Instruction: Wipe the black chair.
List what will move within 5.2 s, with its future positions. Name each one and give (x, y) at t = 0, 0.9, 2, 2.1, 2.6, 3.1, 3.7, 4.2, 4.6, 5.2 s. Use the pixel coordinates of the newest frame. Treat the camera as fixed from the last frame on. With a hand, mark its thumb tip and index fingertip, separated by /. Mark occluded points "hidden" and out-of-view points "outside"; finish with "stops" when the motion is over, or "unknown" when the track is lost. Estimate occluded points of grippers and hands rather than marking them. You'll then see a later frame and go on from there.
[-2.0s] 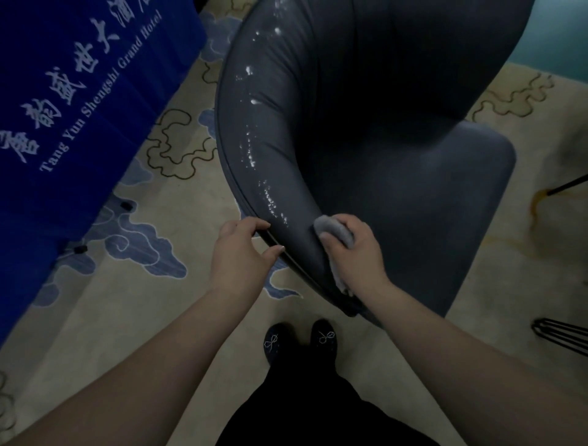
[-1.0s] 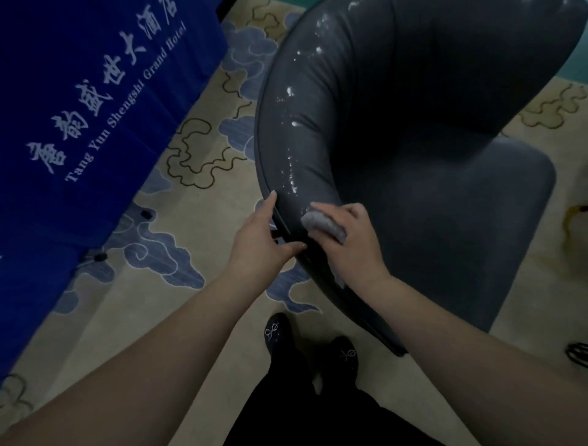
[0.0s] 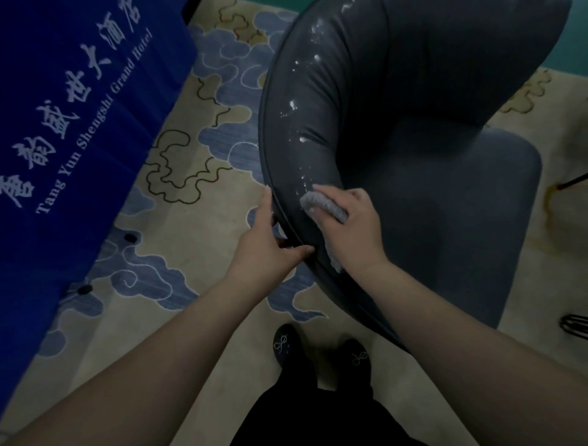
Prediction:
gray cleaning cloth: (324, 208) (307, 187) (304, 161) (308, 155) (301, 133) (318, 123) (307, 98) (294, 94) (312, 76) (330, 83)
left hand: (312, 248)/(272, 182) (299, 221)/(268, 155) (289, 191)/(265, 126) (287, 184)/(264, 117) (285, 155)/(272, 90) (284, 147)/(266, 74) (280, 142)/(269, 68) (280, 134)/(269, 62) (284, 125)/(272, 58) (287, 118)/(277, 45)
right hand: (312, 206)/(313, 185) (294, 188)/(295, 162) (294, 162)/(299, 138) (296, 156)/(302, 134) (291, 132)/(297, 112) (303, 120)/(311, 106) (295, 96)/(305, 80) (284, 93)/(291, 74) (302, 73)/(311, 56) (323, 83)/(332, 65)

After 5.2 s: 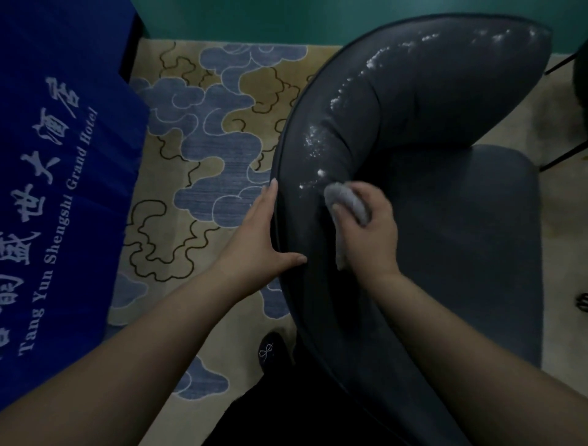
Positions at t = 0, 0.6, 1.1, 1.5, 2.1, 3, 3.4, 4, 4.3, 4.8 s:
gray cleaning cloth: (345, 205) (322, 193) (325, 176) (314, 183) (323, 183) (324, 160) (316, 135) (316, 128) (323, 122) (347, 100)
left hand: (308, 259)/(274, 175) (303, 224)/(275, 146) (289, 189)/(289, 122) (287, 190)/(289, 123) (286, 188)/(284, 123) (287, 169)/(293, 115) (293, 158)/(296, 107) (299, 151)/(299, 94) (297, 149)/(301, 90) (316, 118)/(324, 64)
right hand: (337, 206)/(343, 186) (317, 196)/(318, 173) (315, 180)/(320, 156) (309, 184)/(315, 162) (316, 184)/(324, 163) (318, 163)/(329, 139) (309, 136)/(317, 112) (310, 128)/(314, 108) (319, 122)/(326, 101) (341, 99)/(350, 85)

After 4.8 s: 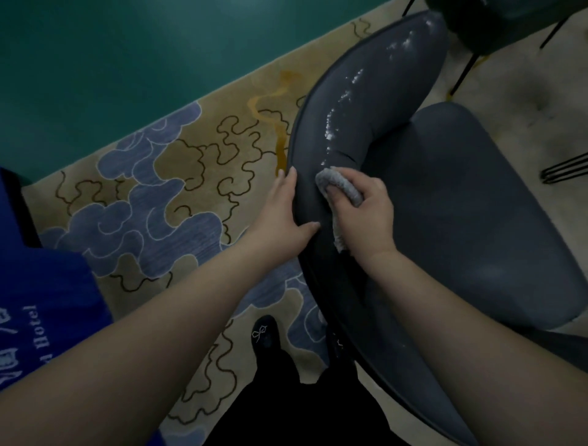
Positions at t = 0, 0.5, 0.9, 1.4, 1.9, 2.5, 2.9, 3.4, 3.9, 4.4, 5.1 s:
gray cleaning cloth: (337, 186) (339, 165) (331, 155) (342, 125) (345, 107) (331, 107) (328, 103) (327, 117) (352, 81) (375, 50) (358, 72)
left hand: (320, 221)/(290, 163) (318, 212)/(292, 147) (315, 190)/(294, 131) (316, 180)/(298, 123) (319, 161)/(304, 105) (317, 157)/(310, 93) (311, 151)/(309, 89) (313, 142)/(313, 84) (329, 121)/(327, 66) (337, 112)/(335, 58) (335, 113)/(332, 57)
right hand: (331, 188)/(330, 170) (337, 165)/(337, 150) (328, 154)/(329, 137) (336, 128)/(336, 113) (338, 106)/(341, 91) (324, 107)/(327, 87) (318, 104)/(322, 80) (318, 120)/(322, 98) (348, 80)/(353, 63) (369, 47)/(374, 32) (350, 71)/(358, 52)

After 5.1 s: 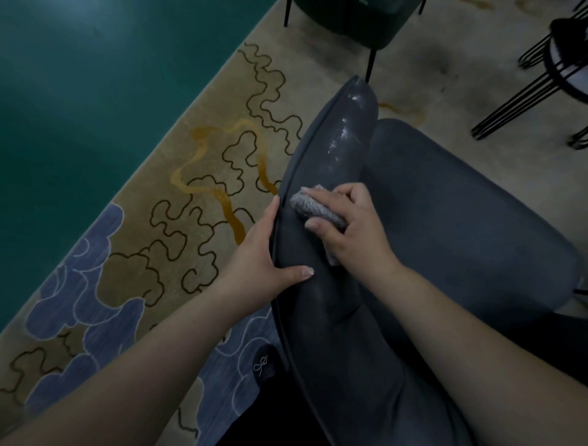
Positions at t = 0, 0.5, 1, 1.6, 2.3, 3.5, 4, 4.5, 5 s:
gray cleaning cloth: (317, 211) (331, 210) (318, 206) (318, 196) (291, 234) (305, 321) (336, 397) outside (360, 384)
left hand: (313, 271)/(275, 194) (313, 270)/(274, 196) (312, 269)/(273, 196) (301, 275)/(275, 205) (289, 299)/(273, 232) (287, 342)/(279, 275) (307, 395)/(282, 321) (323, 440)/(298, 368) (315, 400)/(286, 343)
right hand: (308, 214)/(306, 186) (316, 215)/(338, 203) (320, 201)/(334, 190) (315, 206)/(313, 174) (287, 248)/(278, 216) (303, 336)/(283, 307) (336, 403)/(306, 389) outside (354, 391)/(341, 373)

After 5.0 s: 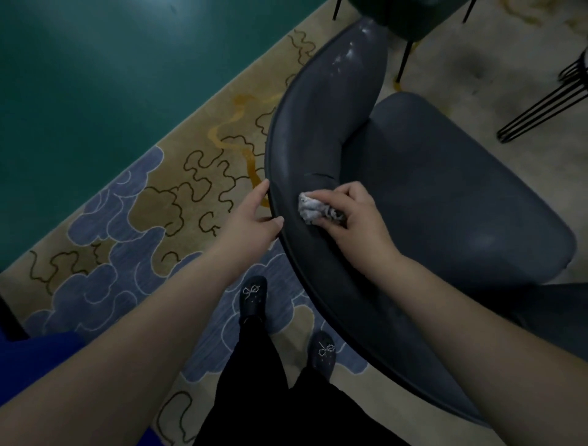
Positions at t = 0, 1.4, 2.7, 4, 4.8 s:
gray cleaning cloth: (318, 210) (329, 74) (348, 59) (357, 48) (331, 96)
left hand: (282, 219)/(270, 178) (302, 87)/(299, 62) (318, 60)/(324, 37) (320, 53)/(331, 30) (318, 58)/(328, 33)
right hand: (314, 219)/(304, 194) (322, 76)/(331, 54) (338, 64)/(349, 39) (352, 49)/(360, 34) (325, 105)/(328, 80)

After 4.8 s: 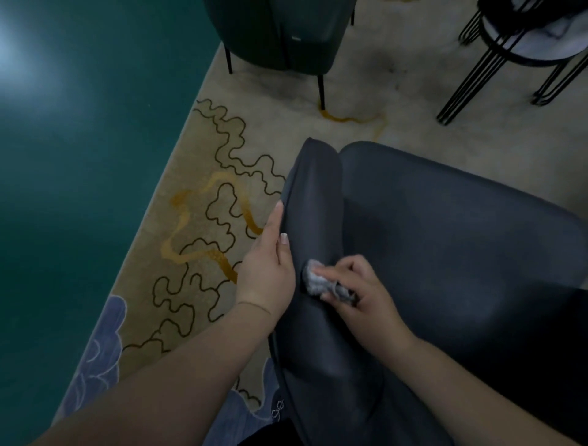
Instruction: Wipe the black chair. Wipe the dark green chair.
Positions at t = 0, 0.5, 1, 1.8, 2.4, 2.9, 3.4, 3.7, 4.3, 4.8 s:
gray cleaning cloth: (325, 282) (319, 236) (158, 128) outside outside outside outside outside outside outside
left hand: (284, 235)/(280, 201) (227, 236)/(228, 204) (28, 156)/(47, 122) outside outside outside outside outside outside outside
right hand: (322, 293)/(313, 266) (312, 244)/(308, 218) (138, 127)/(156, 110) outside outside outside outside outside outside outside

